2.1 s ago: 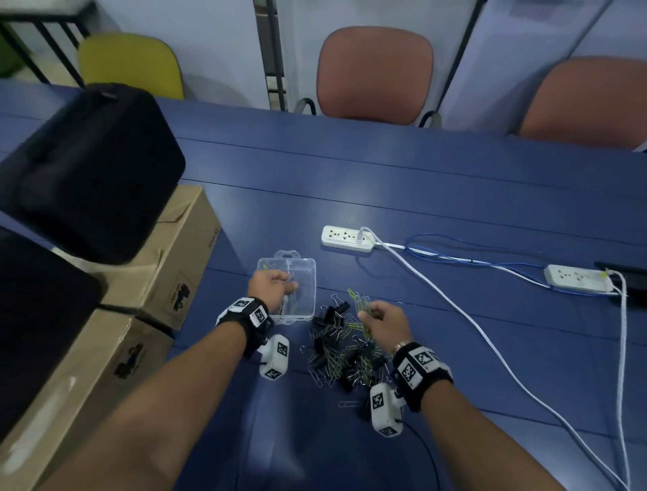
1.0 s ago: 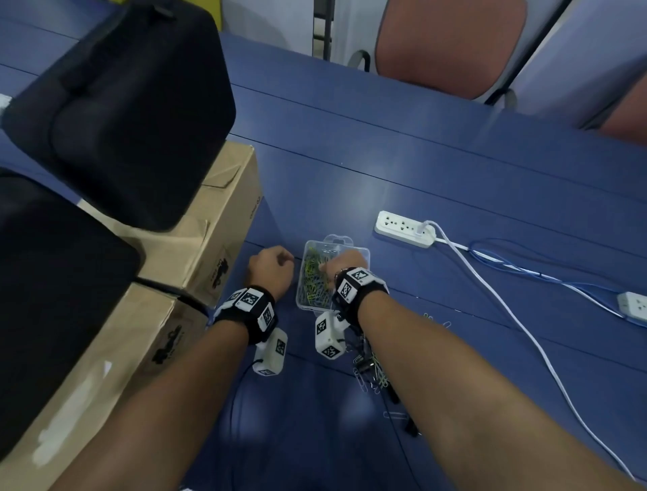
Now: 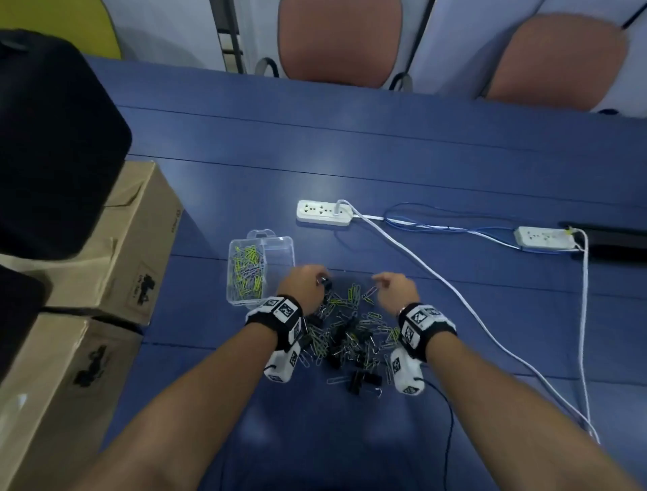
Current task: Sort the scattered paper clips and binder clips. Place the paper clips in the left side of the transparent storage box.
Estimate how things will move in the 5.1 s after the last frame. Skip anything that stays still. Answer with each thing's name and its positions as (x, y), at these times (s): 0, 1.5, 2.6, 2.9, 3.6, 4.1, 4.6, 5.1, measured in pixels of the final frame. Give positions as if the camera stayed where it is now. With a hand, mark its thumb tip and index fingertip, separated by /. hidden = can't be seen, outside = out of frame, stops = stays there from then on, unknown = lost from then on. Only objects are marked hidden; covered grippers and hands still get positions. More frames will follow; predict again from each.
pile of yellow and silver paper clips: (349, 332) (375, 334) (377, 338) (374, 338) (372, 334) (355, 333) (349, 330) (353, 326)
left hand: (314, 282)/(326, 280) (337, 354)/(347, 344) (330, 391)/(343, 356) (326, 399)/(339, 365) (311, 396)/(306, 381) (288, 360)/(293, 339) (279, 344)/(284, 334) (300, 346)/(304, 336)
right hand: (384, 288)/(371, 282) (411, 358)/(408, 347) (366, 429)/(353, 392) (373, 426)/(371, 397) (355, 395)/(349, 366) (338, 369)/(331, 347) (332, 345)/(325, 329) (332, 348)/(330, 324)

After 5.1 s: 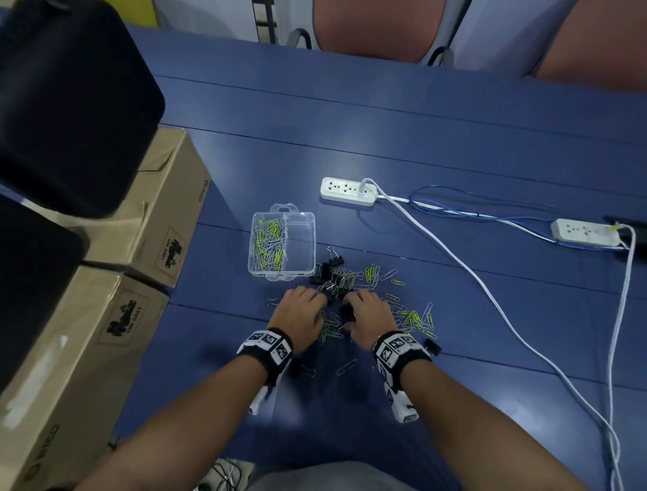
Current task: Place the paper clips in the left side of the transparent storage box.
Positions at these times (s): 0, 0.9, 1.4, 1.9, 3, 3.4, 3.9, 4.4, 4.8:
pile of yellow and silver paper clips: (369, 304) (365, 312) (365, 312) (365, 312) (368, 304) (372, 311) (371, 311) (369, 312) (344, 314)
left hand: (315, 320)/(320, 310) (266, 331)/(279, 322) (276, 324)/(286, 302) (255, 319)/(275, 307) (315, 323)/(319, 295) (326, 335)/(332, 313) (332, 325)/(340, 321) (331, 318)/(341, 311) (325, 299)/(337, 289)
right hand: (347, 326)/(346, 302) (365, 331)/(348, 320) (371, 324)/(358, 319) (283, 353)/(276, 348) (353, 327)/(348, 312) (396, 337)/(386, 325) (372, 328)/(381, 318) (380, 328)/(382, 330) (378, 304)/(381, 307)

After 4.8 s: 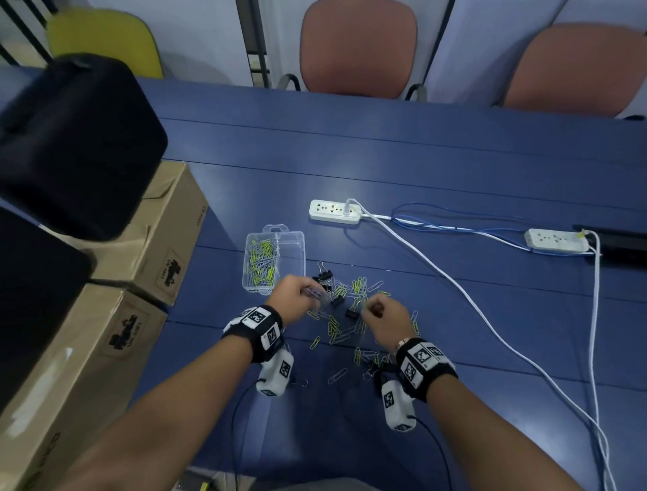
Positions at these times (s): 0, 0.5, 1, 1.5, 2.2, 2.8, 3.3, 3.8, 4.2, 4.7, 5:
pile of yellow and silver paper clips: (349, 319) (349, 319) (349, 319) (349, 319) (349, 319) (360, 320) (360, 311) (340, 318) (340, 326) (365, 316) (371, 316)
left hand: (313, 307)/(324, 297) (248, 262)/(259, 252) (259, 270)/(263, 264) (239, 262)/(249, 252) (290, 342)/(293, 323) (332, 337)/(335, 332) (322, 309)/(326, 296) (308, 308)/(305, 301) (317, 317)/(316, 292) (313, 301)/(306, 269) (308, 315)/(309, 287)
right hand: (363, 311)/(366, 313) (311, 265)/(313, 266) (269, 235)/(271, 235) (255, 251)/(264, 246) (340, 291)/(334, 294) (369, 315)/(360, 316) (345, 315)/(338, 295) (351, 282)/(352, 276) (345, 286)/(339, 277) (337, 316)/(324, 293) (339, 320)/(329, 300)

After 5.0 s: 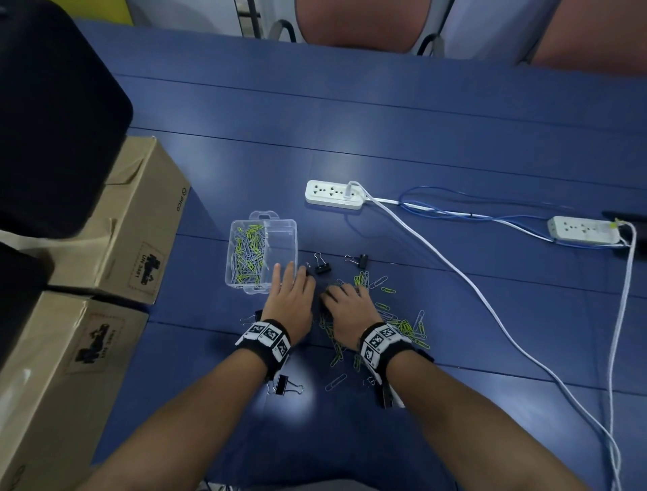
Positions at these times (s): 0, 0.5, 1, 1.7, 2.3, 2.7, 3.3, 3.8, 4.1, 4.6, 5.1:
pile of yellow and silver paper clips: (374, 319) (346, 324) (353, 321) (354, 325) (347, 324) (372, 324) (372, 324) (372, 324) (372, 324) (372, 321) (362, 316)
black binder clip: hidden hidden hidden hidden hidden (425, 360) (425, 360) (425, 360) (425, 360) (441, 361) (443, 362)
black binder clip: hidden hidden hidden hidden hidden (353, 408) (362, 420) (370, 431) stops
left hand: (304, 316)/(305, 285) (321, 311)/(323, 282) (323, 323)/(340, 299) (296, 357)/(314, 326) (320, 340)/(326, 328) (337, 385)/(327, 368) (348, 411)/(359, 370) (348, 371)/(356, 353) (368, 396)/(389, 380) (366, 380)/(379, 356) (352, 342)/(338, 310)
right hand: (338, 323)/(327, 299) (369, 318)/(361, 284) (386, 324)/(367, 296) (391, 331)/(379, 320) (356, 340)/(361, 329) (363, 431)/(361, 413) (387, 430)/(373, 408) (408, 428)/(391, 407) (413, 411)/(402, 391) (424, 396)/(415, 382) (377, 339)/(399, 320)

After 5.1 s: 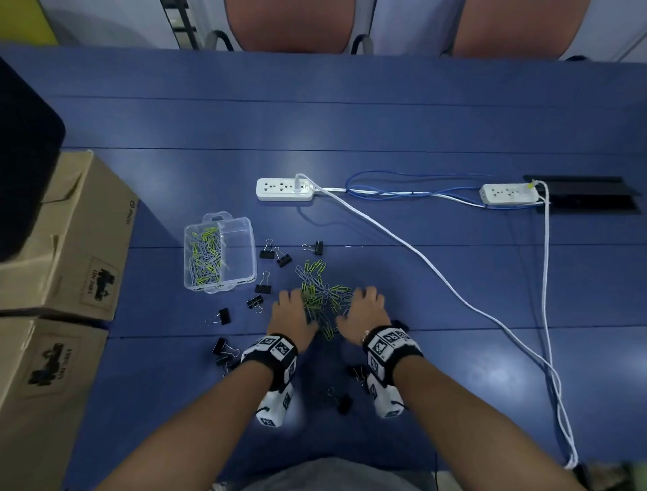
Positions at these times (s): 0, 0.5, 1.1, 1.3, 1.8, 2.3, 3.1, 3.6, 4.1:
left hand: (317, 323)/(300, 296) (307, 324)/(302, 303) (307, 322)/(304, 314) (296, 311)/(290, 303) (217, 268)/(207, 260) (194, 279)/(201, 266) (193, 268)/(200, 272) (287, 328)/(285, 324) (307, 346)/(305, 336)
right hand: (339, 316)/(358, 296) (362, 315)/(354, 310) (359, 313)/(354, 314) (353, 304)/(351, 301) (300, 271)/(299, 266) (214, 223)/(211, 217) (227, 221)/(214, 223) (369, 284)/(360, 283) (366, 329)/(361, 313)

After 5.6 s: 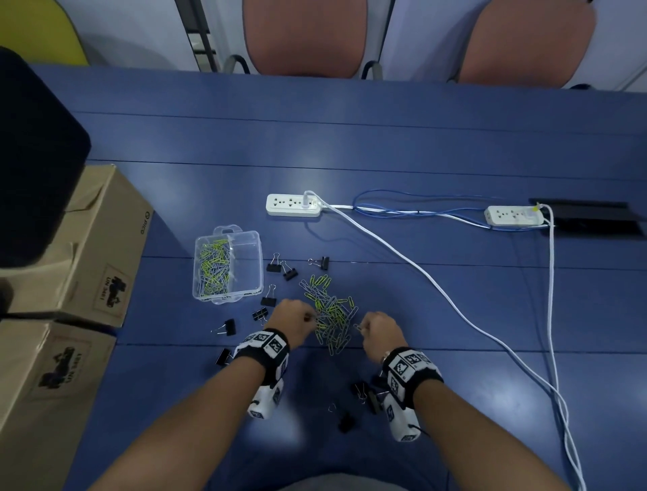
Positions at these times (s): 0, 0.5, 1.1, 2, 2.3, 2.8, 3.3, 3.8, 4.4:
pile of yellow and silver paper clips: (332, 314) (315, 318) (315, 318) (315, 318) (315, 318) (325, 311) (324, 318) stops
left hand: (310, 320)/(312, 325) (255, 280)/(257, 284) (217, 270)/(206, 277) (213, 266)/(219, 260) (267, 282)/(275, 274) (305, 321)/(327, 276) (299, 306)/(304, 309) (305, 305)/(310, 306) (235, 264)/(237, 261)
right hand: (369, 331)/(365, 330) (342, 311)/(339, 311) (257, 272)/(256, 270) (255, 250)/(243, 243) (335, 270)/(324, 266) (321, 337)/(337, 288) (339, 311)/(334, 305) (347, 313)/(343, 314) (329, 291)/(330, 287)

